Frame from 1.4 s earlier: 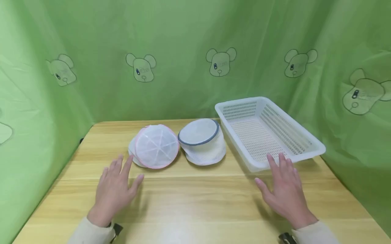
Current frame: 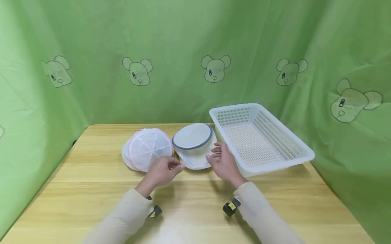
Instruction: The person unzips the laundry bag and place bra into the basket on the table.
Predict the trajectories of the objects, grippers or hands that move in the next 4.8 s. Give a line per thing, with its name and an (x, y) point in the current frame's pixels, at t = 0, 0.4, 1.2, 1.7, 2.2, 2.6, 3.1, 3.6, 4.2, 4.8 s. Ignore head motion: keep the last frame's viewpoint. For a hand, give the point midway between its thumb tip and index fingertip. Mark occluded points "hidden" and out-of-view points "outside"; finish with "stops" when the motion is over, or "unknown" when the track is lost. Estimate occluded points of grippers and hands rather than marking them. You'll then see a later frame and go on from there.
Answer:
white mesh laundry bag with blue-gray zipper rim: (195, 146) (194, 146) (194, 146) (194, 149) (197, 149) (194, 149) (191, 154) (194, 154) (192, 158) (194, 162)
left hand: (192, 166) (196, 164) (197, 161) (198, 161) (198, 152) (195, 148) (190, 150) (193, 154) (187, 152) (185, 153)
right hand: (220, 149) (216, 139) (219, 140) (219, 142) (214, 146) (209, 147) (225, 152) (234, 150) (225, 161) (225, 149)

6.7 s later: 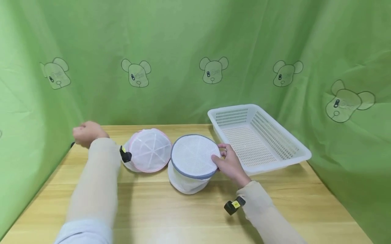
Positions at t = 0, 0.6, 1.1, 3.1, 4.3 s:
left hand: (100, 122) (176, 134) (208, 175) (199, 165) (197, 166)
right hand: (224, 150) (222, 149) (218, 149) (276, 131) (227, 168)

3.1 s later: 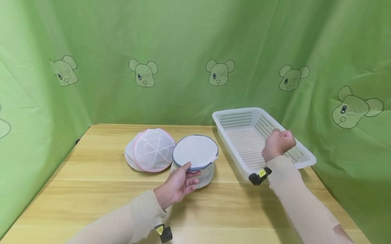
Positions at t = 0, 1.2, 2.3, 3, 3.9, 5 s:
right hand: (281, 135) (231, 170) (216, 169) (215, 174) stops

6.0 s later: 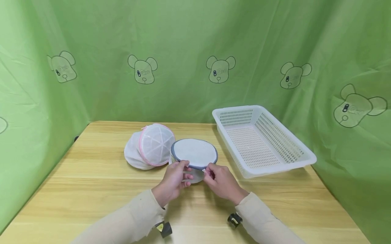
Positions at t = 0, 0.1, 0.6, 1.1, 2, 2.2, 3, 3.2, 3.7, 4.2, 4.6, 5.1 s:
left hand: (199, 162) (198, 161) (197, 161) (195, 161) (193, 162) (193, 162) (190, 161) (190, 162) (189, 162) (189, 161) stops
right hand: (217, 175) (217, 175) (217, 175) (218, 174) (221, 173) (221, 173) (223, 172) (223, 172) (225, 172) (226, 172) (228, 171) (231, 169)

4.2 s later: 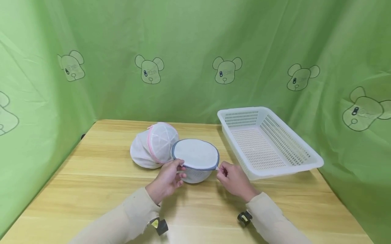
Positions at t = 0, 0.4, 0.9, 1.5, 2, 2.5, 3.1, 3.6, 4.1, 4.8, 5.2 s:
left hand: (193, 161) (193, 161) (191, 161) (191, 157) (203, 162) (214, 170) (212, 170) (210, 170) (209, 170) (207, 170) (206, 171)
right hand: (230, 173) (233, 172) (235, 170) (233, 171) (228, 173) (218, 176) (220, 177) (223, 176) (224, 175) (226, 173) (229, 173)

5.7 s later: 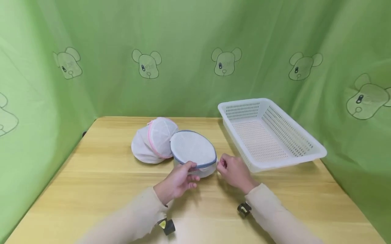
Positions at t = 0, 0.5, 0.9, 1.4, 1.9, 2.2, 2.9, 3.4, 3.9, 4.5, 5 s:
white mesh laundry bag with blue-gray zipper rim: (193, 154) (193, 154) (194, 155) (195, 157) (196, 158) (197, 159) (197, 160) (197, 158) (198, 156) (204, 154) (202, 155)
left hand: (206, 166) (207, 165) (204, 165) (203, 165) (202, 164) (202, 164) (198, 164) (191, 156) (198, 156) (210, 159) (208, 160)
right hand: (230, 167) (231, 166) (231, 165) (233, 164) (233, 162) (234, 161) (234, 160) (233, 161) (229, 164) (216, 171) (219, 171)

